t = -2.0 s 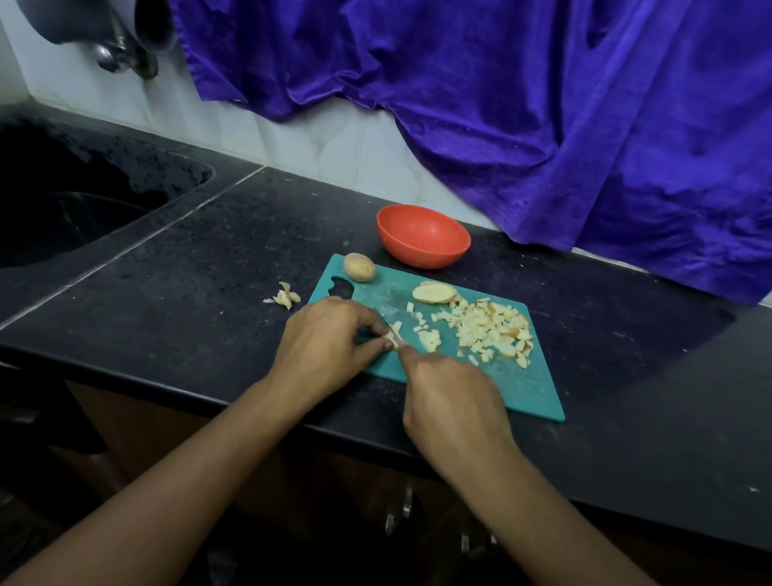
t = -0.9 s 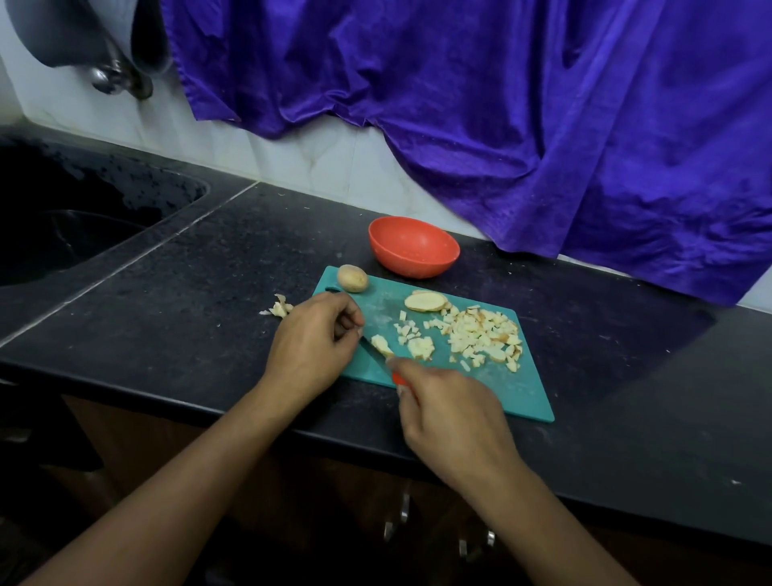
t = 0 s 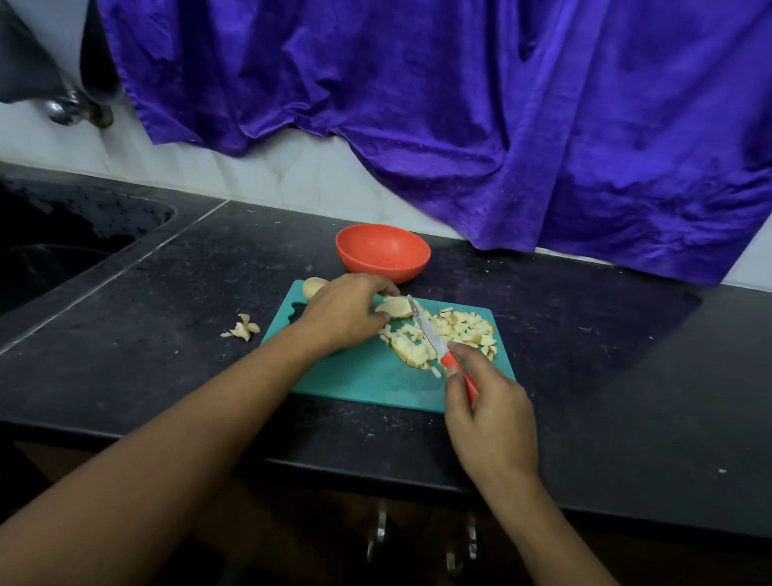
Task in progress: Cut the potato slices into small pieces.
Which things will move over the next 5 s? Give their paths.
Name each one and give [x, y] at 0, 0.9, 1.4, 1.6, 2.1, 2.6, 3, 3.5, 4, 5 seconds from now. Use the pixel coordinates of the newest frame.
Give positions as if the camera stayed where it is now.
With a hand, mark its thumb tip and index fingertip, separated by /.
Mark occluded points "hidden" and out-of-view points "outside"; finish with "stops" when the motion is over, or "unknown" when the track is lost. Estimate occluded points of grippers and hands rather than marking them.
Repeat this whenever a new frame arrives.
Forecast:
small knife with orange handle: [442, 350] [441, 354] [430, 357] [412, 356] [378, 359] [409, 339] [386, 341] [385, 338] [378, 348] [364, 343]
potato slice: [393, 307] [362, 309] [357, 350] [353, 352] [345, 358] [343, 358] [341, 350] stops
left hand: [385, 313]/[397, 291] [349, 305]/[359, 294] [363, 357]/[364, 336] [361, 358]/[358, 338] [358, 363]/[348, 341] [356, 361]/[347, 340] [356, 352]/[343, 332] stops
right hand: [452, 369]/[448, 340] [450, 369]/[446, 341] [439, 369]/[433, 343] [424, 370]/[412, 347] [387, 364]/[376, 332] [420, 347]/[410, 319] [398, 346]/[384, 322] [399, 345]/[382, 320] [391, 354]/[375, 329] [375, 355]/[368, 343]

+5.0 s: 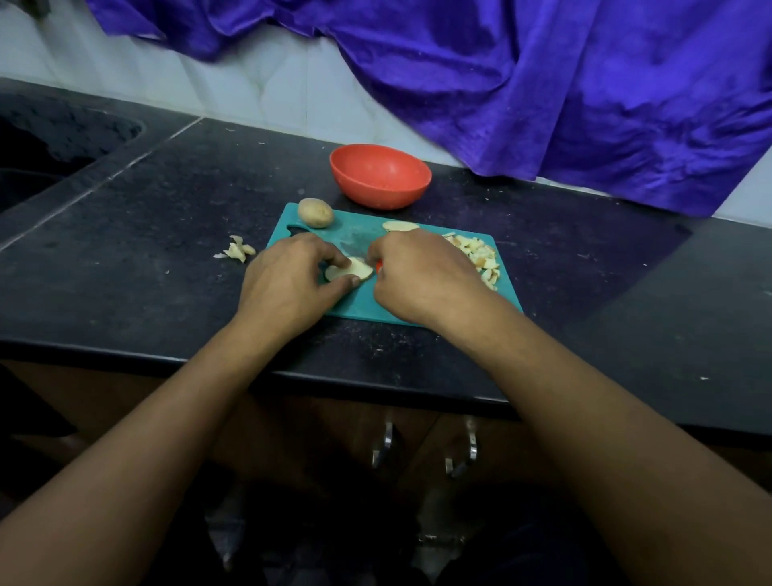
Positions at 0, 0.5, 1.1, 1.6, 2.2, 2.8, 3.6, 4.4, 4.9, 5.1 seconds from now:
small knife with orange handle: [370, 261] [365, 270] [382, 263] [357, 264] [358, 272] [353, 273] [343, 274] [344, 279] [336, 283] [332, 279]
left hand: [357, 273]/[347, 257] [356, 271]/[346, 255] [350, 271]/[344, 256] [351, 272]/[341, 256] [345, 274]/[340, 262] [340, 277]/[337, 270] [334, 278]/[332, 277] [324, 278]/[330, 278] stops
right hand: [383, 272]/[373, 261] [378, 310]/[369, 254] [394, 268]/[377, 242] [370, 300]/[358, 255] [367, 280]/[350, 252] [364, 283]/[349, 262] [359, 305]/[343, 256] [356, 312]/[340, 264] [345, 291]/[329, 256] [350, 311]/[334, 262]

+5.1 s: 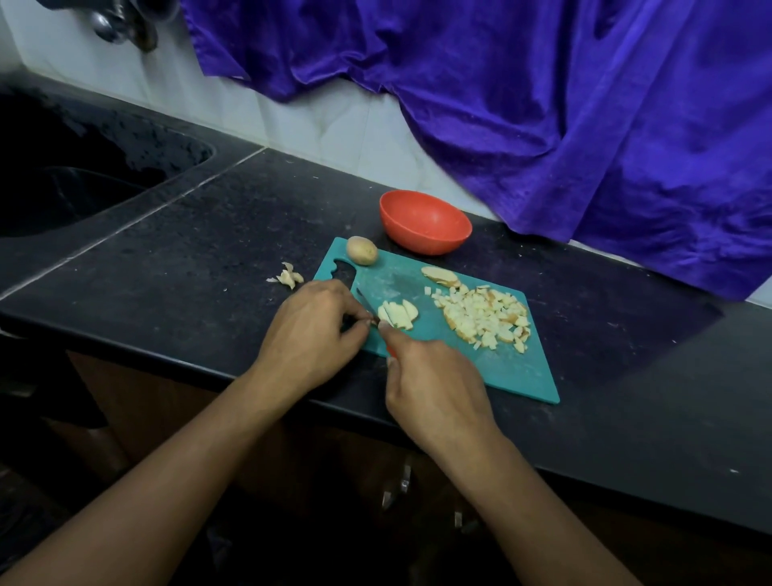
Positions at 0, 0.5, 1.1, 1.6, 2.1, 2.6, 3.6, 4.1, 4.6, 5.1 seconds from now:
small knife with orange handle: [376, 319] [436, 316] [454, 311] [453, 312] [453, 312] [452, 313] [408, 309] [400, 312] [404, 324] [440, 325]
left hand: [367, 316]/[372, 315] [389, 326]/[375, 294] [423, 328]/[409, 293] [421, 329]/[413, 305] [364, 328]/[406, 287] [393, 333]/[409, 304] [400, 326]/[391, 301] [403, 328]/[390, 305] stops
right hand: [390, 352]/[380, 303] [441, 332]/[435, 293] [457, 330]/[457, 293] [455, 330]/[454, 292] [455, 329]/[455, 292] [453, 329]/[454, 293] [414, 320]/[408, 310] [412, 359]/[408, 300] [415, 366]/[411, 311] [447, 328]/[437, 304]

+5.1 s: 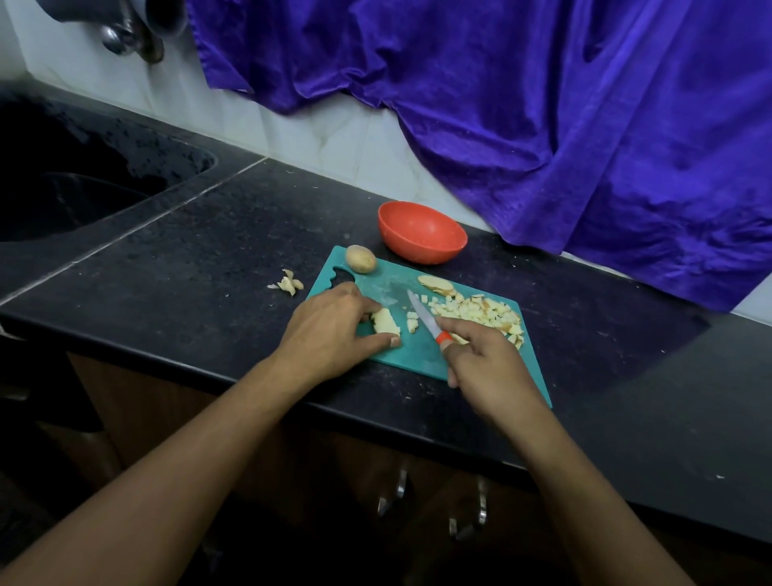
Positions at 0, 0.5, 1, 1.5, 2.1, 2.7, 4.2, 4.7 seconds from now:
small knife with orange handle: [437, 332] [395, 319] [389, 317] [395, 326] [430, 323] [388, 318] [405, 342] [397, 340]
left hand: [401, 333]/[383, 311] [389, 331]/[382, 308] [388, 328]/[385, 309] [392, 329]/[381, 308] [394, 330]/[378, 314] [386, 331]/[382, 313] [388, 327]/[382, 302] [358, 305]/[367, 299]
right hand: [443, 335]/[434, 312] [396, 329]/[392, 313] [394, 362]/[394, 305] [402, 365]/[399, 310] [437, 327]/[425, 298] [396, 335]/[388, 317] [407, 343]/[401, 321] [406, 357]/[394, 316]

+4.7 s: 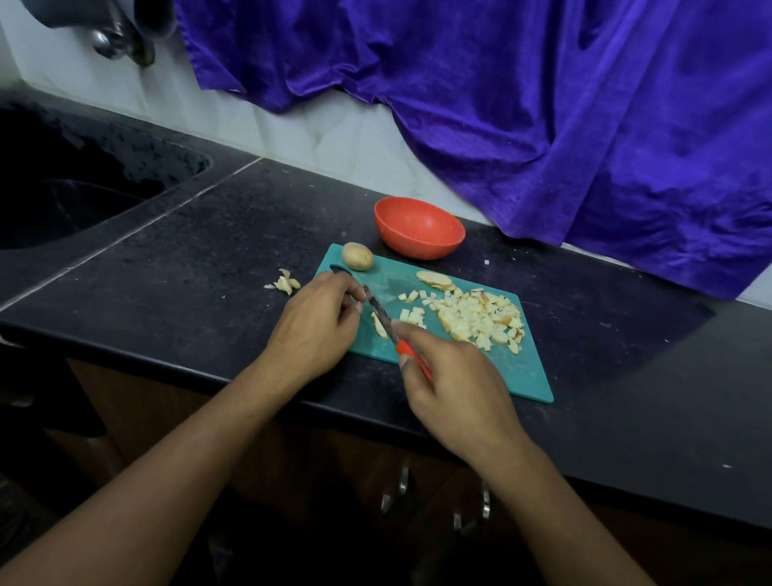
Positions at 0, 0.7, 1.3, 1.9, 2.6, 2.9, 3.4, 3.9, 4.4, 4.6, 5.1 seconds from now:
small knife with orange handle: [394, 337] [446, 334] [500, 318] [503, 317] [499, 318] [499, 317] [499, 318] [495, 319] [451, 330] [433, 327] [426, 326]
stack of two potato slices: [434, 279] [434, 279] [434, 279] [441, 281] [444, 282] [441, 282] [435, 274] [396, 295] [387, 315] [388, 318] [384, 320]
left hand: [355, 302]/[364, 296] [355, 312]/[361, 301] [428, 299]/[421, 290] [439, 282]/[443, 267] [434, 271]/[442, 264] [439, 290]/[447, 267] [434, 275]/[440, 263] [394, 293]/[396, 278] [400, 316]/[391, 283] [405, 329]/[397, 300] [395, 324]/[389, 302]
right hand: [403, 354]/[390, 313] [455, 338]/[446, 314] [505, 332]/[504, 306] [507, 332]/[508, 310] [505, 331]/[504, 311] [506, 331]/[505, 312] [504, 330]/[505, 311] [500, 330]/[501, 310] [460, 341]/[455, 320] [441, 338]/[436, 317] [434, 338]/[430, 314]

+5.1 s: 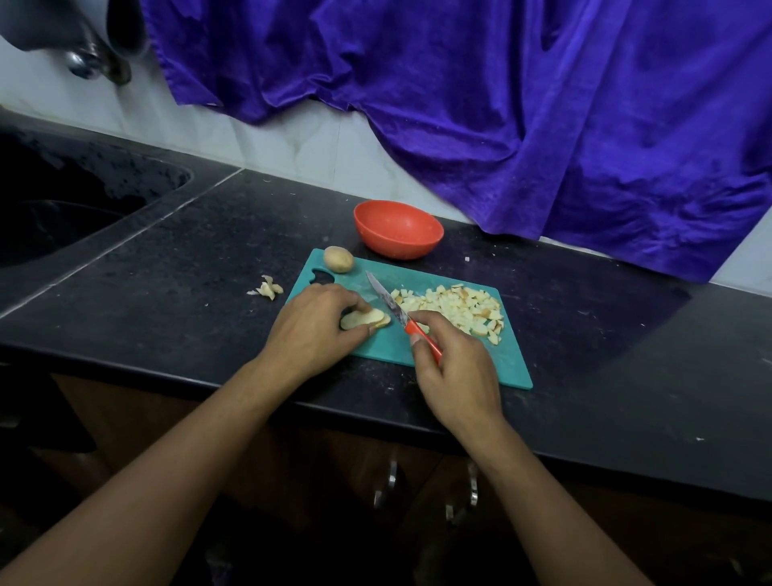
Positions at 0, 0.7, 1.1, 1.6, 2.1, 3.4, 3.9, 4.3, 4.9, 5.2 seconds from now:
small knife with orange handle: [405, 321] [396, 330] [399, 313] [374, 300] [377, 315] [383, 308] [361, 308] [377, 320] [363, 322] [355, 303]
left hand: [376, 322]/[370, 301] [375, 321]/[369, 300] [377, 321]/[367, 303] [370, 318]/[364, 310] [372, 319]/[363, 308] [362, 323]/[357, 316] [354, 324]/[354, 319] [356, 325]/[353, 323] [348, 323]/[348, 321] [344, 325]/[345, 320]
right hand: [413, 333]/[409, 310] [402, 336]/[393, 308] [408, 318]/[391, 292] [389, 312]/[381, 307] [385, 352]/[378, 304] [396, 317]/[375, 309] [366, 344]/[364, 318] [388, 330]/[374, 319] [372, 356]/[364, 310] [365, 306]/[366, 306]

